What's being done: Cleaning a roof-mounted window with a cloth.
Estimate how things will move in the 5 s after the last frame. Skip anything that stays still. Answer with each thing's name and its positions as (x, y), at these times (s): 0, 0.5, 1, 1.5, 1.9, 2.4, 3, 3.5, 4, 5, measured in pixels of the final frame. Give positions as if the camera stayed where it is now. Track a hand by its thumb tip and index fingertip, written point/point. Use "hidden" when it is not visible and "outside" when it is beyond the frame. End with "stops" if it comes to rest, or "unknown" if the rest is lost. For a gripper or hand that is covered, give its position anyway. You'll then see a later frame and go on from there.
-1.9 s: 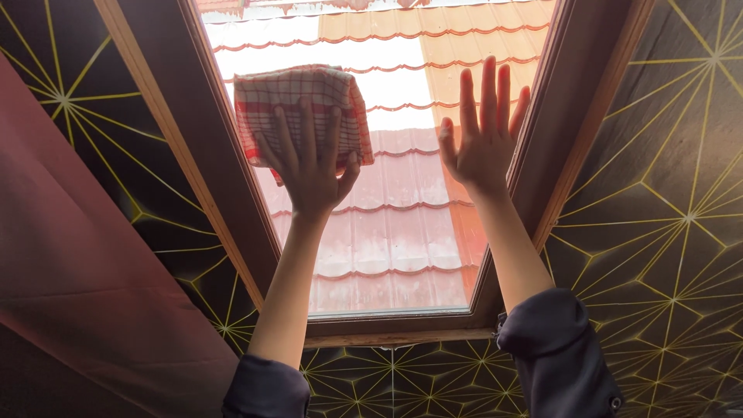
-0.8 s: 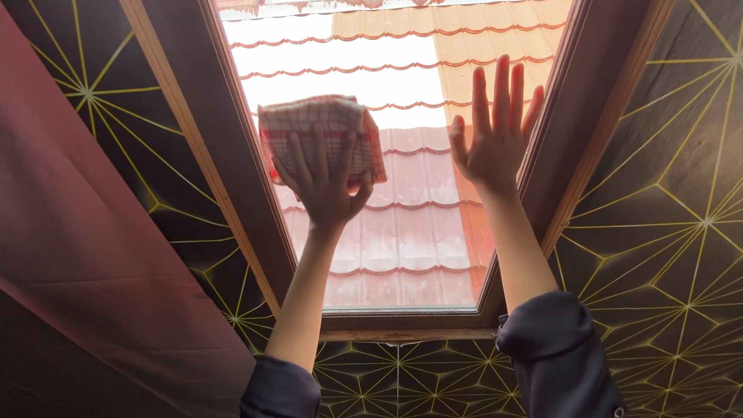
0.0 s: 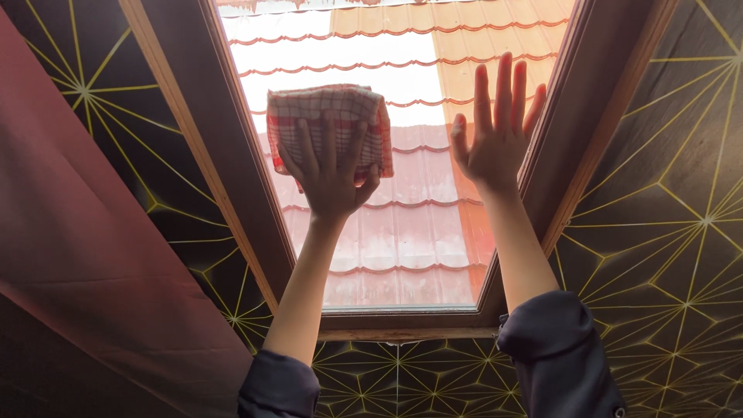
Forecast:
red and white checked cloth: (330, 131) (313, 37) (318, 123) (348, 254) (346, 248) (345, 192) (350, 167) (342, 115) (311, 53) (352, 207)
left hand: (375, 162)/(362, 125) (373, 69)/(352, 16) (370, 155)/(348, 115) (383, 269)/(370, 249) (381, 264)/(370, 244) (386, 213)/(372, 186) (392, 191)/(380, 160) (390, 145)/(374, 107) (357, 69)/(344, 22) (386, 224)/(379, 198)

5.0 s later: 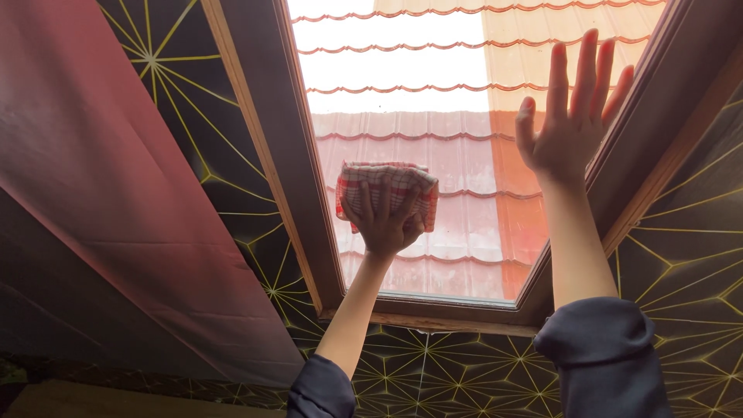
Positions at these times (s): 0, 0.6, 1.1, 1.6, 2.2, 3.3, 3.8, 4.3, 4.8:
red and white checked cloth: (387, 196) (373, 52) (438, 9) (377, 22) (423, 207) (401, 94) (414, 245) (382, 220) (369, 38)
left hand: (421, 216)/(417, 189) (418, 77)/(412, 31) (482, 32)/outside (426, 42)/outside (454, 232)/(455, 210) (444, 124)/(441, 84) (448, 262)/(441, 239) (425, 241)/(411, 214) (424, 56)/outside

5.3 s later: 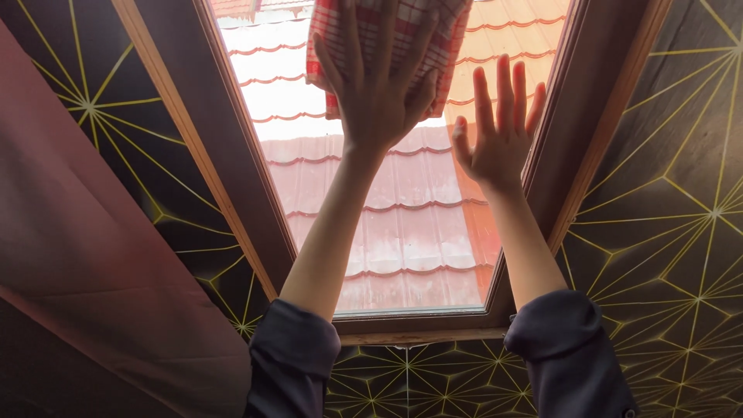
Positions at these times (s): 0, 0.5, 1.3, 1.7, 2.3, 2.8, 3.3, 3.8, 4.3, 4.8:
red and white checked cloth: (387, 49) (301, 51) (349, 98) (343, 116) (324, 181) (419, 226) (343, 248) (391, 278) (362, 292) (369, 288)
left hand: (434, 68)/(429, 22) (352, 57)/(329, 8) (394, 116)/(382, 78) (388, 132)/(372, 95) (369, 195)/(353, 163) (445, 244)/(448, 222) (378, 257)/(358, 233) (418, 290)/(414, 271) (393, 301)/(375, 281) (399, 295)/(387, 276)

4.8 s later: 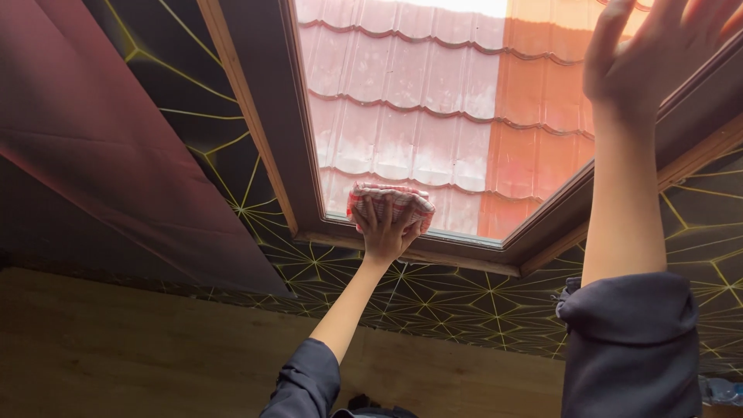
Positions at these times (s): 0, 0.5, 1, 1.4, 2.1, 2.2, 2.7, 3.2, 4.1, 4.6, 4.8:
red and white checked cloth: (390, 209) (374, 159) (414, 80) outside outside outside outside outside outside (410, 18) (397, 109)
left hand: (420, 224)/(413, 202) (414, 178)/(403, 149) (459, 113)/(450, 72) (479, 30)/outside outside outside outside outside outside (462, 56)/outside (440, 135)/(430, 89)

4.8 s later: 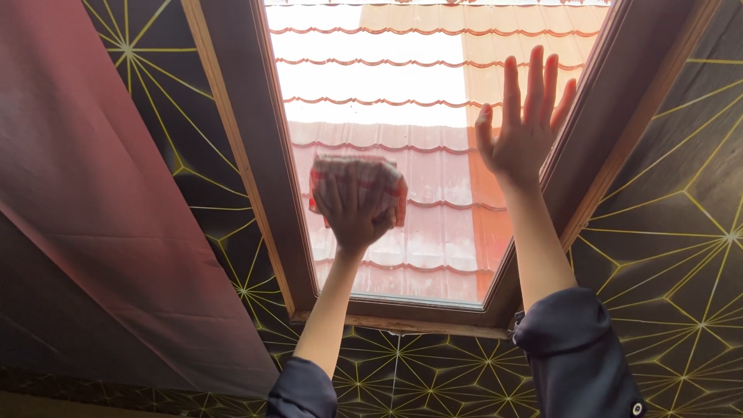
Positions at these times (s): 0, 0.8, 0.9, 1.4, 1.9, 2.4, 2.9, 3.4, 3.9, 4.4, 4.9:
red and white checked cloth: (358, 190) (357, 102) (353, 81) (352, 23) (378, 100) (367, 233) (354, 105) (439, 34) (369, 12) (348, 85) (359, 207)
left hand: (394, 207)/(380, 174) (402, 128)/(389, 86) (401, 105)/(386, 60) (407, 49)/outside (420, 125)/(408, 83) (400, 247)/(390, 219) (402, 127)/(382, 84) (484, 72)/(475, 14) (421, 48)/outside (395, 107)/(377, 62) (395, 222)/(384, 193)
right hand: (489, 104)/(512, 57) (494, 106)/(518, 59) (495, 109)/(518, 63) (496, 109)/(519, 64) (498, 107)/(521, 62) (501, 105)/(526, 60) (502, 113)/(527, 68) stops

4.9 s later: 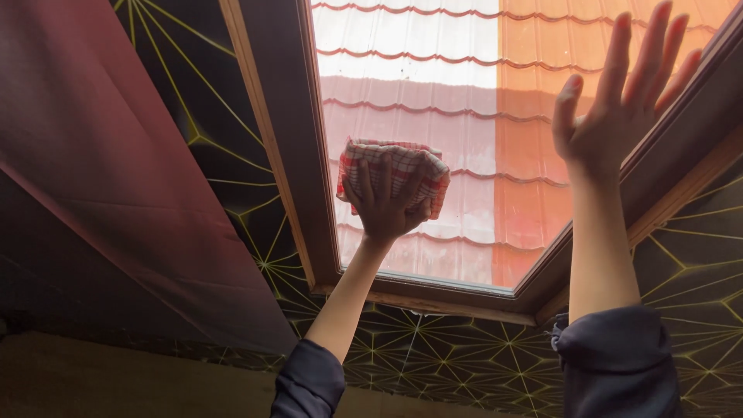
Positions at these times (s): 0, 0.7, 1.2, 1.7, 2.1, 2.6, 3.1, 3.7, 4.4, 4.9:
red and white checked cloth: (392, 179) (385, 238) (413, 259) (421, 261) (370, 246) (397, 260) (419, 269) (405, 265) (454, 271) (412, 257)
left hand: (431, 199)/(422, 166) (417, 252)/(411, 232) (442, 273)/(439, 255) (446, 276)/(447, 260) (398, 260)/(394, 240) (429, 275)/(425, 257) (442, 284)/(444, 266) (442, 274)/(421, 255) (478, 285)/(481, 267) (438, 273)/(436, 254)
right hand: (578, 82)/(626, 19) (599, 87)/(618, 54) unknown

